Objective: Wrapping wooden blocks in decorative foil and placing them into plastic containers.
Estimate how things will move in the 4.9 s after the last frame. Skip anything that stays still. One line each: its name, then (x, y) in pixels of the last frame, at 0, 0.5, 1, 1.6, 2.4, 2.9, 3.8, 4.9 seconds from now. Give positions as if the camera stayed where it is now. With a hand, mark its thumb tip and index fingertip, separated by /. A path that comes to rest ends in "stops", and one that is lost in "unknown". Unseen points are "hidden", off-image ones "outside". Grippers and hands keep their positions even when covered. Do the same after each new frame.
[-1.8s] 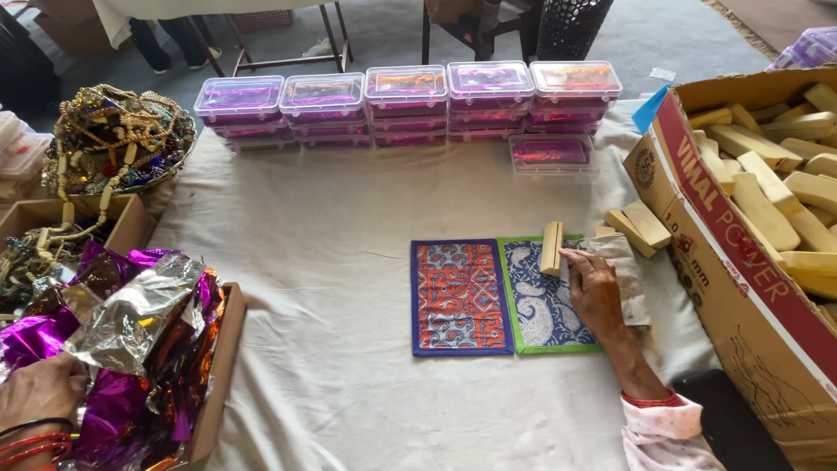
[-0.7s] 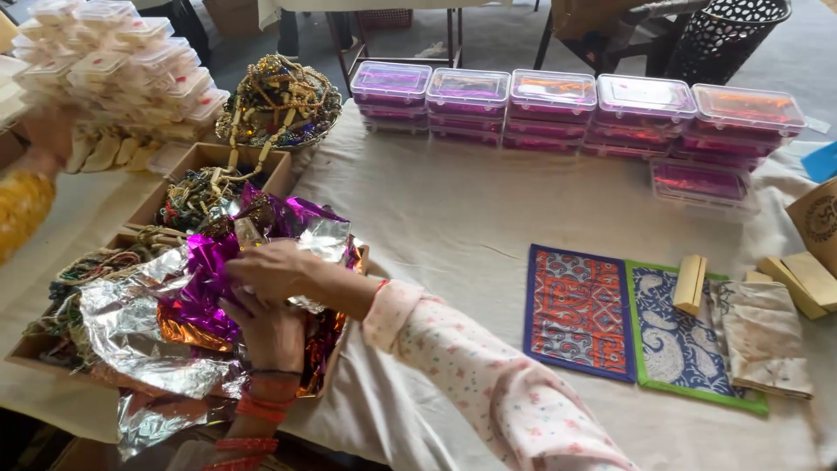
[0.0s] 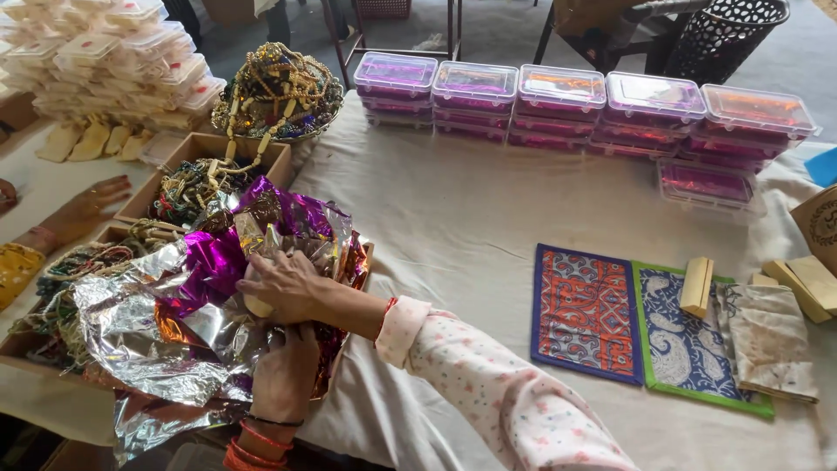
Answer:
purple and silver foil sheet: (285, 268) (256, 296) (175, 296) (407, 241) (621, 279) (648, 302) (661, 353) (664, 340)
pair of wooden blocks: (697, 287) (697, 287) (697, 287) (697, 287) (697, 287) (697, 287) (697, 287) (720, 264)
round white stone: (259, 301) (285, 243) (296, 254) (301, 301) hidden hidden hidden hidden
left hand: (306, 348)/(297, 319) (292, 342)/(286, 320) (226, 298)/(210, 281) (443, 311)/(440, 284) (618, 301)/(621, 296) (639, 307)/(632, 303) (637, 329)/(652, 307) (633, 338)/(655, 323)
right hand: (271, 329)/(234, 284) (287, 264)/(295, 212) (291, 271)/(300, 224) (452, 306)/(443, 277) (671, 345)/(692, 297) (661, 378)/(675, 341) (650, 443)/(640, 426) (757, 275)/(730, 247)

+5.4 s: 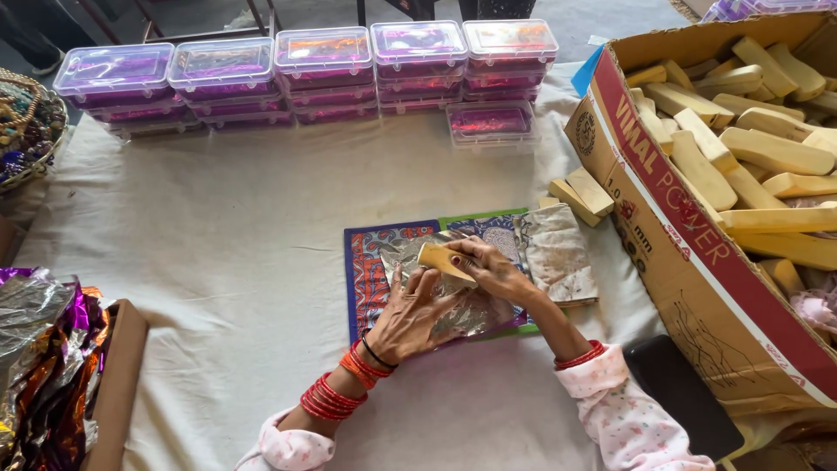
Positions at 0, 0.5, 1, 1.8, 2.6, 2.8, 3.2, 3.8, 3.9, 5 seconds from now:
purple and silver foil sheet: (451, 288) (451, 299) (463, 319) (457, 310) (469, 296) (468, 293) (471, 287) (447, 289) (433, 284) (458, 326)
pair of wooden blocks: (446, 262) (445, 274) (446, 277) (445, 274) (447, 272) (450, 276) (446, 278) (436, 284) (436, 284) (443, 284)
single wooden block: (549, 203) (549, 203) (549, 203) (549, 203) (549, 203) (549, 203) (560, 185) (485, 221) (469, 268) (439, 242)
stained white rag: (558, 254) (558, 254) (558, 254) (558, 254) (554, 266) (542, 263) (552, 267) stops
left hand: (458, 331)/(468, 289) (435, 376)/(452, 332) (415, 290)/(393, 257) (407, 247)/(394, 220) (431, 297)/(437, 260) (433, 289)/(433, 255) (438, 302)/(439, 255) (480, 371)/(468, 353) (478, 353)/(482, 324) (425, 275)/(417, 261)
right hand: (452, 262)/(444, 248) (452, 265)/(447, 260) (459, 254)/(452, 241) (537, 229)/(522, 214) (543, 221)/(541, 226) (534, 224)/(569, 209) (547, 201)/(573, 184) (488, 253)/(467, 229) (476, 263)/(455, 254) (442, 253)/(436, 231)

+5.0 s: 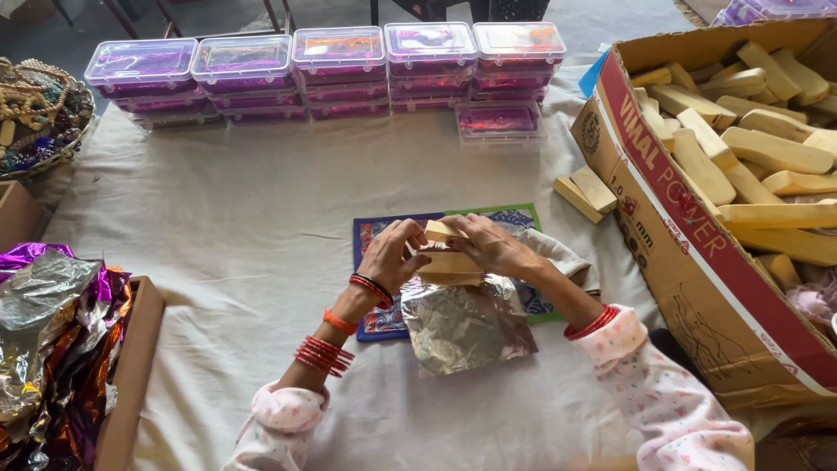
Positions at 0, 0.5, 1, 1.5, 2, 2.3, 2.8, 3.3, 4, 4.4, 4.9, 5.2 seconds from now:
purple and silver foil sheet: (463, 311) (464, 281) (447, 269) (446, 231) (450, 244) (449, 246) (455, 258) (453, 235) (455, 242) (444, 235) (443, 241) (435, 247)
pair of wooden blocks: (450, 267) (440, 265) (436, 238) (433, 216) (432, 219) (432, 221) (432, 221) (430, 216) (434, 220) (435, 219) (423, 210) (423, 210)
single wooden block: (446, 232) (440, 257) (436, 232) (432, 211) (435, 208) (433, 208) (435, 207) (436, 209) (434, 211) (435, 211) (425, 203) (425, 203)
left hand: (432, 261)/(424, 247) (423, 274)/(422, 231) (423, 242)/(427, 223) (422, 201)/(423, 187) (424, 266)/(429, 200) (428, 269)/(417, 195) (428, 267)/(417, 195) (416, 242)/(410, 193) (422, 243)/(410, 197) (393, 223)/(381, 186) (409, 194)/(404, 193) (417, 183)/(412, 183)
right hand: (449, 241)/(444, 220) (462, 278)/(436, 245) (456, 281)/(439, 245) (449, 231)/(435, 203) (450, 231)/(434, 201) (450, 228)/(439, 199) (458, 229)/(449, 201) (464, 229)/(450, 201) (460, 233)/(452, 205) (461, 234)/(449, 205) (461, 255)/(445, 242) (445, 281)/(428, 271)

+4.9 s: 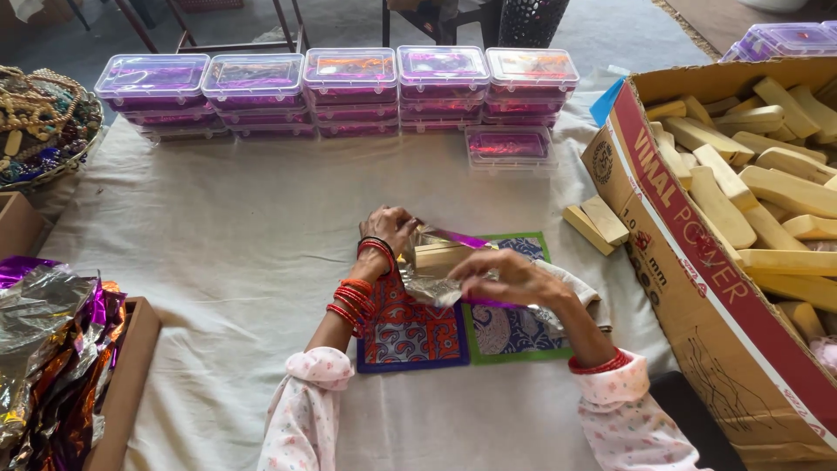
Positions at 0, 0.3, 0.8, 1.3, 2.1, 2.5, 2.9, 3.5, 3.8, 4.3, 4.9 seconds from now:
purple and silver foil sheet: (447, 271) (439, 280) (451, 282) (455, 280) (454, 275) (441, 282) (444, 294) (450, 279) (452, 278) (451, 277) (462, 281)
left hand: (415, 223)/(409, 221) (423, 212)/(417, 211) (424, 216)/(416, 213) (426, 220)/(417, 217) (422, 219)/(416, 217) (429, 229)/(425, 225) (435, 236)/(430, 229) (430, 256)/(436, 247) (429, 259)/(433, 253) (429, 273)/(427, 267) (444, 265)/(439, 252)
right hand: (467, 292)/(450, 278) (449, 318)/(432, 307) (456, 254)/(444, 256) (457, 266)/(438, 232) (458, 272)/(446, 241) (434, 293)/(428, 261) (429, 343)/(412, 328) (465, 269)/(459, 243) (474, 270)/(468, 261) (480, 281)/(467, 264) (484, 283)/(467, 264)

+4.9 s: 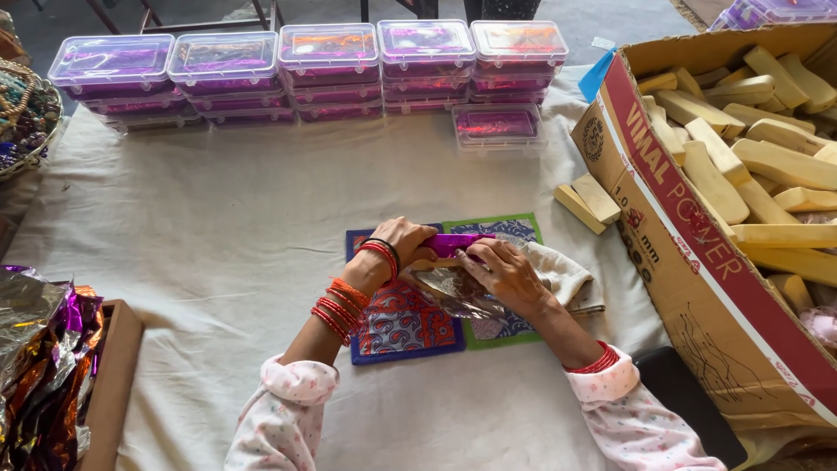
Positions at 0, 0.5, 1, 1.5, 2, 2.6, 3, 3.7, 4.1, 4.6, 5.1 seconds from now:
purple and silver foil sheet: (454, 268) (449, 277) (450, 265) (429, 252) (446, 255) (443, 286) (461, 266) (464, 263) (466, 262) (469, 272) (461, 288)
left hand: (435, 252)/(430, 240) (436, 258)/(428, 238) (423, 251)/(427, 234) (351, 233)/(352, 233) (437, 247)/(427, 233) (438, 259)/(433, 243) (440, 262)/(434, 238) (440, 263)/(432, 246) (441, 264)/(438, 239) (438, 266)/(438, 240) (437, 275)/(440, 238)
right hand: (476, 270)/(459, 251) (476, 264)/(464, 245) (454, 250)/(437, 226) (455, 254)/(440, 227) (459, 252)/(444, 231) (454, 275)/(449, 241) (428, 329)/(411, 300) (427, 329)/(415, 299) (427, 327)/(417, 295) (411, 343)/(399, 302) (445, 281)/(436, 269)

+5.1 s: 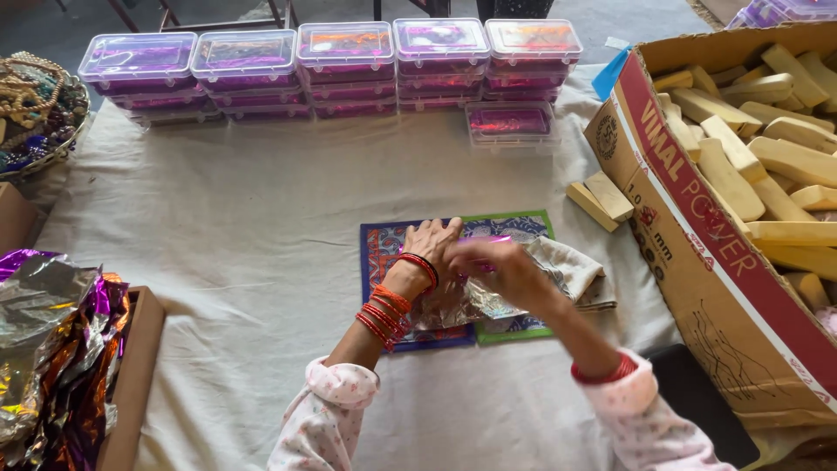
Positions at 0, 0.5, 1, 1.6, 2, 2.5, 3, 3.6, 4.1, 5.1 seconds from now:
purple and silver foil sheet: (473, 281) (471, 261) (456, 262) (465, 280) (471, 298) (466, 298) (473, 302) (463, 313) (458, 240) (445, 164)
left hand: (450, 268)/(454, 232) (444, 268)/(453, 232) (456, 273)/(444, 242) (454, 284)/(446, 260) (454, 279)/(455, 268) (453, 289)/(453, 278) (459, 311)/(456, 279) (456, 334)/(445, 295) (452, 257)/(444, 233) (420, 180)/(419, 179)
right hand: (459, 272)/(451, 260) (478, 260)/(457, 234) (480, 260)/(468, 246) (487, 271)/(476, 258) (489, 282)/(481, 273) (490, 302)/(476, 283) (482, 306)/(473, 292) (480, 332)/(477, 299) (484, 259)/(482, 230) (530, 148)/(514, 130)

